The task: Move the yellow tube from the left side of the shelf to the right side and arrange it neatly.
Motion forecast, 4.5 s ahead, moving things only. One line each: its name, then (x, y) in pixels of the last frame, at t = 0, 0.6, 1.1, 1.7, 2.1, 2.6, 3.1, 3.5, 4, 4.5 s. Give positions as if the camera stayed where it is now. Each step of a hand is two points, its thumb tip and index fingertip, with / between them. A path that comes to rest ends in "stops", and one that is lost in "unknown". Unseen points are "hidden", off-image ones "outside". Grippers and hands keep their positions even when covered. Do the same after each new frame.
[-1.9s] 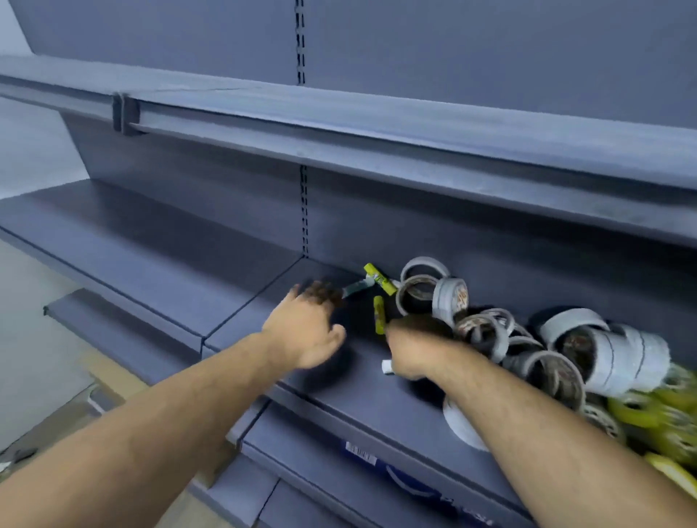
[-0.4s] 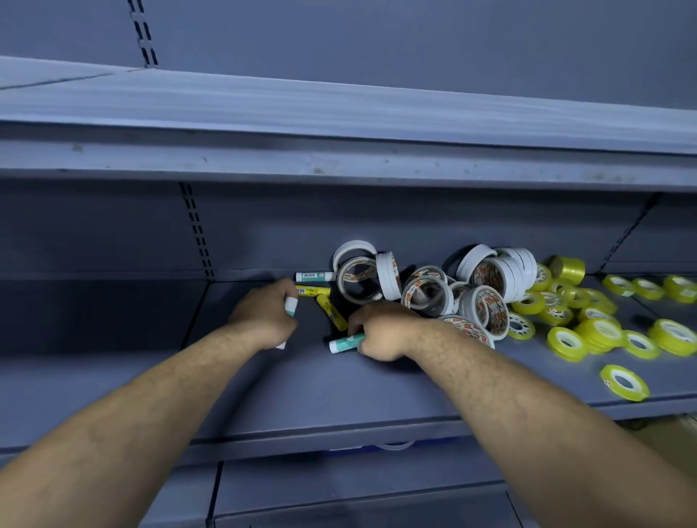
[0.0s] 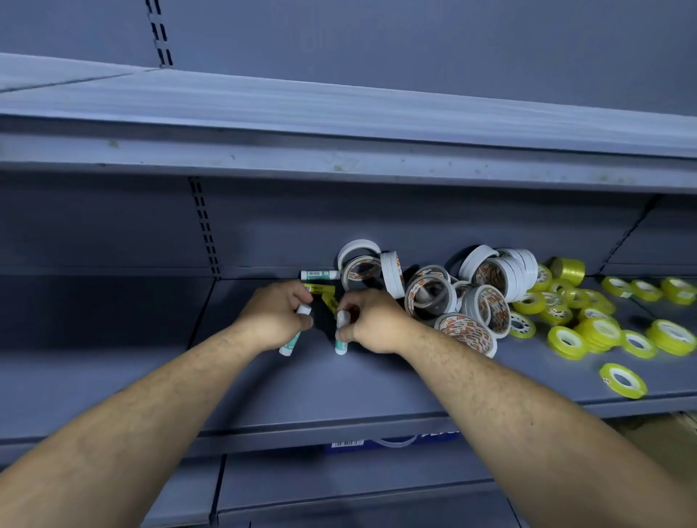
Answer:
white and green glue stick: (294, 332) (452, 324) outside outside outside outside outside outside outside outside
white and green glue stick: (342, 332) (495, 335) outside outside outside outside outside outside outside outside
left hand: (310, 320)/(311, 303) (464, 310)/(483, 304) outside outside outside outside outside outside outside outside
right hand: (339, 336)/(339, 321) (508, 323)/(495, 312) outside outside outside outside outside outside outside outside

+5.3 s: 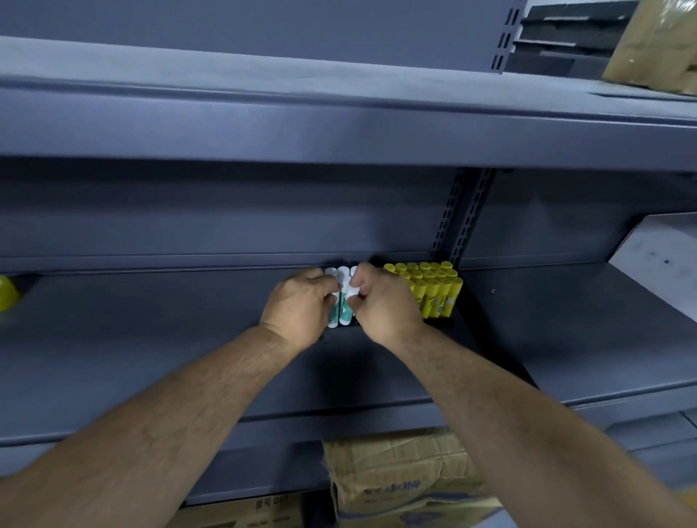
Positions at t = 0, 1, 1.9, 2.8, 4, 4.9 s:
left hand: (323, 300)/(331, 298) (245, 346)/(244, 295) outside unknown
right hand: (355, 295)/(354, 285) (280, 331)/(277, 291) outside outside outside outside

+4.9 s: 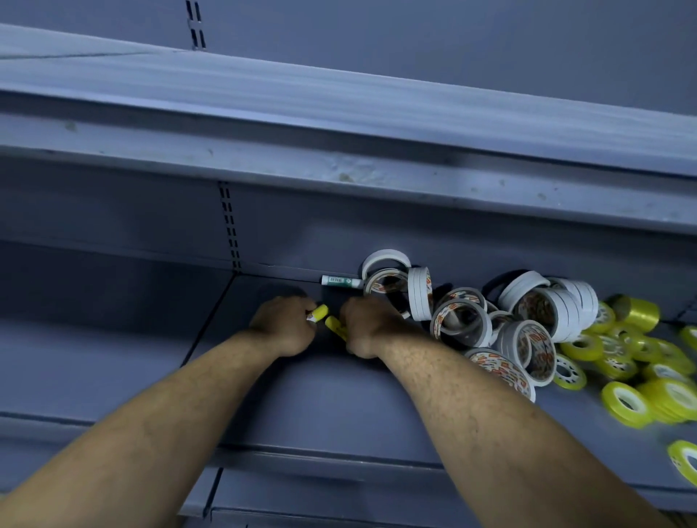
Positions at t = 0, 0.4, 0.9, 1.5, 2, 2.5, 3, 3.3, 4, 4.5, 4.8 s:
yellow glue stick: (317, 314) (290, 315) (355, 314) outside outside outside outside outside outside outside outside
yellow glue stick: (337, 327) (340, 325) (385, 315) outside outside outside outside outside outside outside outside
left hand: (311, 318)/(312, 322) (291, 317)/(303, 293) (355, 310)/(370, 289) outside outside outside outside outside outside outside outside
right hand: (354, 338)/(351, 334) (349, 336)/(323, 304) (382, 313)/(384, 289) outside outside outside outside outside outside outside outside

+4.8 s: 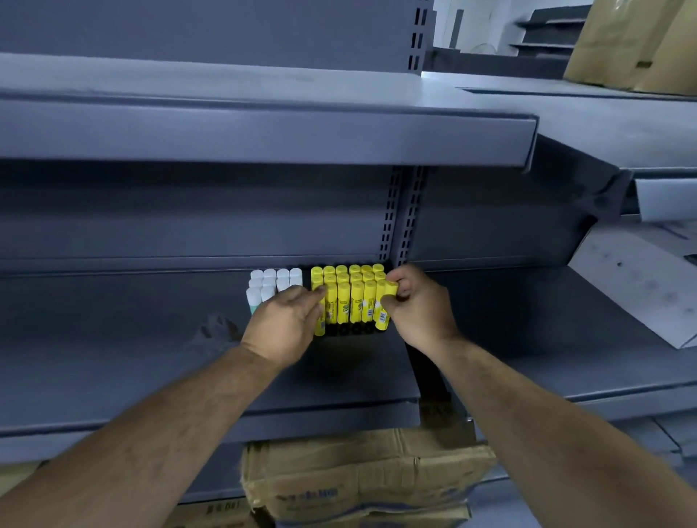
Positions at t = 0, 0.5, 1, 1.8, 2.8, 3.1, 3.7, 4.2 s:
yellow glue stick: (384, 306) (335, 311) (331, 313) (328, 313) hidden hidden hidden hidden
left hand: (319, 304)/(321, 289) (317, 307)/(322, 292) (300, 293)/(315, 252) (297, 306)/(299, 248) outside outside outside outside
right hand: (388, 297)/(390, 281) (339, 300)/(339, 288) (333, 304)/(333, 294) (336, 304)/(330, 282) outside outside outside outside

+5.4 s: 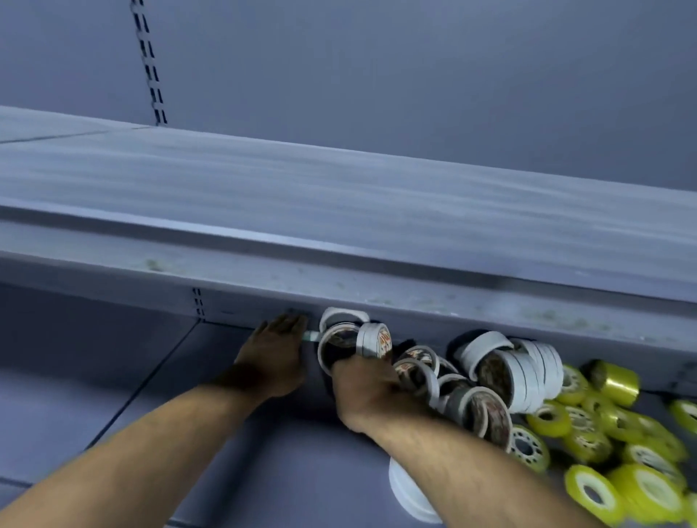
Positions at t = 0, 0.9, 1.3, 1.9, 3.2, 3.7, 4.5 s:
white and green glue stick: (310, 336) (305, 351) (286, 357) (314, 388) outside outside outside
white and green glue stick: hidden hidden (314, 382) (359, 389) hidden hidden outside
left hand: (301, 351)/(302, 311) (301, 356)/(304, 349) (280, 356)/(284, 356) (324, 359)/(332, 358) outside outside outside
right hand: (358, 382)/(349, 382) (360, 391)/(338, 368) (332, 389)/(314, 386) (366, 382)/(364, 360) unknown

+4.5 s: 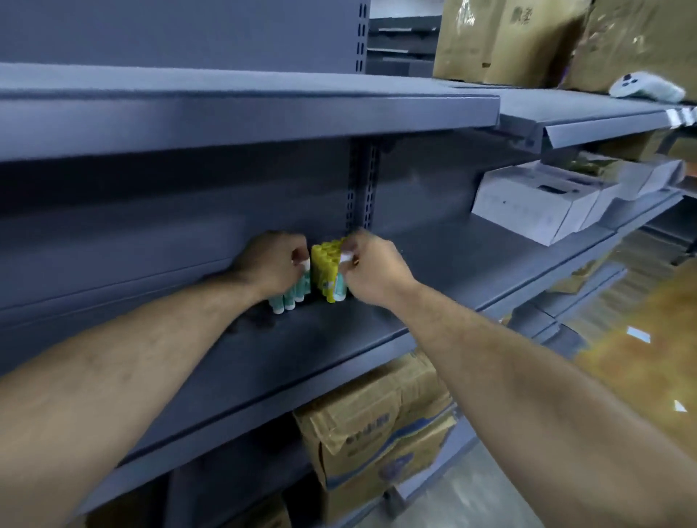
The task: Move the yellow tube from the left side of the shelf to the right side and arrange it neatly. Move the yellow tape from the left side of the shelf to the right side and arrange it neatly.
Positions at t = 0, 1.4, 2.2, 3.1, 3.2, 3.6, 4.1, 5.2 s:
white and green glue stick: (305, 277) (304, 280) (290, 290) (293, 291) hidden hidden hidden hidden
white and green glue stick: (342, 278) (332, 251) (307, 276) (305, 279) (305, 279) hidden hidden hidden
left hand: (300, 262)/(303, 260) (289, 268)/(297, 265) (281, 276)/(290, 268) (284, 283)/(284, 247) (273, 286)/(261, 247) (133, 382)/(92, 333) outside outside
right hand: (350, 257)/(346, 247) (315, 245)/(310, 241) (316, 262)/(308, 265) (301, 264)/(305, 259) (285, 268)/(280, 246) (200, 336)/(183, 300) outside outside

